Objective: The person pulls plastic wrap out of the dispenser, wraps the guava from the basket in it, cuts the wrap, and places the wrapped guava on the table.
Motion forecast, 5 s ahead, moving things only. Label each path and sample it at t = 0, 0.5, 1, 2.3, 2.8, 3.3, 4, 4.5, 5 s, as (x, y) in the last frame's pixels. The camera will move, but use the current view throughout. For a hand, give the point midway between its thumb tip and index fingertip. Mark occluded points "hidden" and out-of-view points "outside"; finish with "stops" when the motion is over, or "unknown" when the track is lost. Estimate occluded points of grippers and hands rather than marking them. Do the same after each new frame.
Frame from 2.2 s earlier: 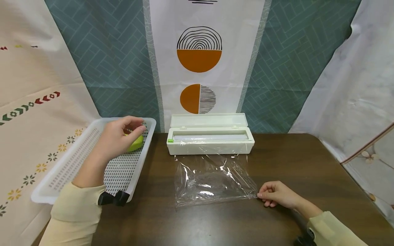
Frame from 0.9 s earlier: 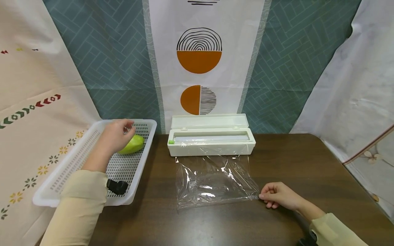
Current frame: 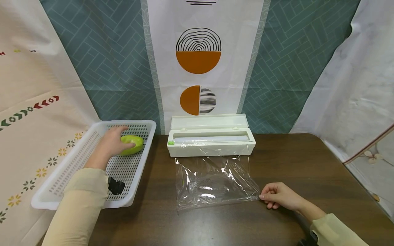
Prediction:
green pear-shaped guava: (130, 145) (132, 143) (132, 144) (132, 148) (131, 149) (131, 145) (127, 138) (126, 135) (127, 132)
left hand: (129, 136) (129, 141) (128, 144) (127, 148) (128, 148) (128, 144) (124, 136) (125, 133) (125, 130)

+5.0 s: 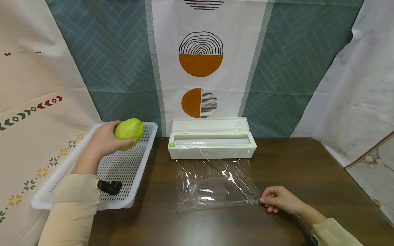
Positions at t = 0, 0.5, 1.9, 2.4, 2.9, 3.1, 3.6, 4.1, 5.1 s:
green pear-shaped guava: (129, 133) (135, 131) (158, 139) (166, 142) (176, 146) (182, 148) (193, 154) (201, 157) (214, 165)
left hand: (126, 131) (132, 130) (156, 140) (164, 143) (174, 146) (179, 148) (190, 153) (198, 157) (211, 165)

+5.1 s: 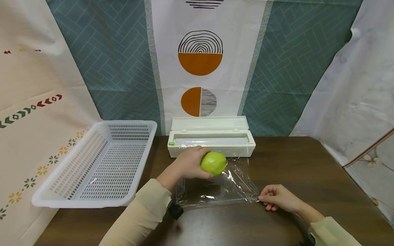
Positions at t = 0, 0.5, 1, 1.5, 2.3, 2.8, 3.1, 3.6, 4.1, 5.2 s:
green pear-shaped guava: (213, 164) (217, 169) (218, 171) (216, 172) (217, 173) stops
left hand: (210, 163) (214, 167) (216, 170) (215, 170) (215, 172) (205, 174) (198, 176) (187, 200) (183, 208) (175, 208)

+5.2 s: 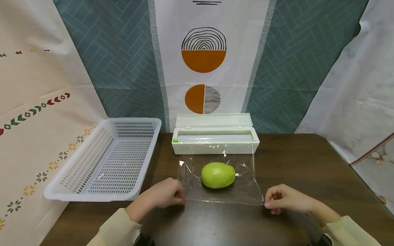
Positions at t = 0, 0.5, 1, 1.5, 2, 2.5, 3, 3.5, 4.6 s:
green pear-shaped guava: (218, 176) (218, 176) (218, 176) (217, 174) (217, 174) (217, 173) (218, 170) (218, 168) (217, 162)
clear plastic wrap sheet: (219, 179) (218, 170) (218, 168) (217, 168) (217, 166) (216, 162) (217, 160) stops
left hand: (179, 203) (181, 191) (183, 181) (183, 180) (189, 174) (213, 177) (214, 175) (213, 173) (213, 163)
right hand: (267, 206) (265, 185) (258, 171) (221, 173) (213, 171) (213, 166) (214, 162) (217, 154) (215, 166)

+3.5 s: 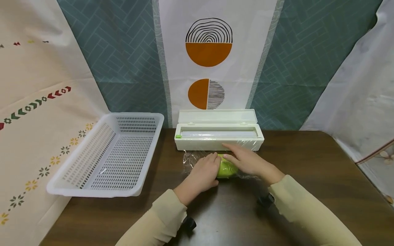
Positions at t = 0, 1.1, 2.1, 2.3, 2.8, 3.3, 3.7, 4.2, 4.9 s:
green pear-shaped guava: (223, 166) (221, 160) (222, 162) (222, 164) (224, 168) (224, 176) (224, 181) (226, 191) (227, 186)
clear plastic wrap sheet: (221, 156) (220, 154) (221, 154) (221, 154) (223, 155) (223, 158) (223, 161) (224, 165) (224, 162)
left hand: (217, 170) (217, 160) (218, 163) (218, 165) (221, 171) (221, 180) (220, 185) (221, 194) (223, 187)
right hand: (221, 151) (219, 163) (219, 163) (220, 165) (221, 172) (221, 181) (222, 187) (225, 195) (224, 188)

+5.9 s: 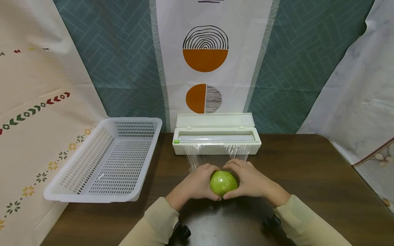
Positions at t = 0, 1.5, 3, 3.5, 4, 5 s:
green pear-shaped guava: (223, 183) (221, 172) (221, 165) (221, 168) (222, 179) (221, 183)
clear plastic wrap sheet: (220, 160) (219, 156) (219, 152) (220, 153) (220, 159) (219, 162)
left hand: (218, 186) (216, 173) (217, 167) (218, 171) (218, 183) (217, 184)
right hand: (220, 183) (219, 175) (220, 167) (220, 171) (221, 183) (219, 185)

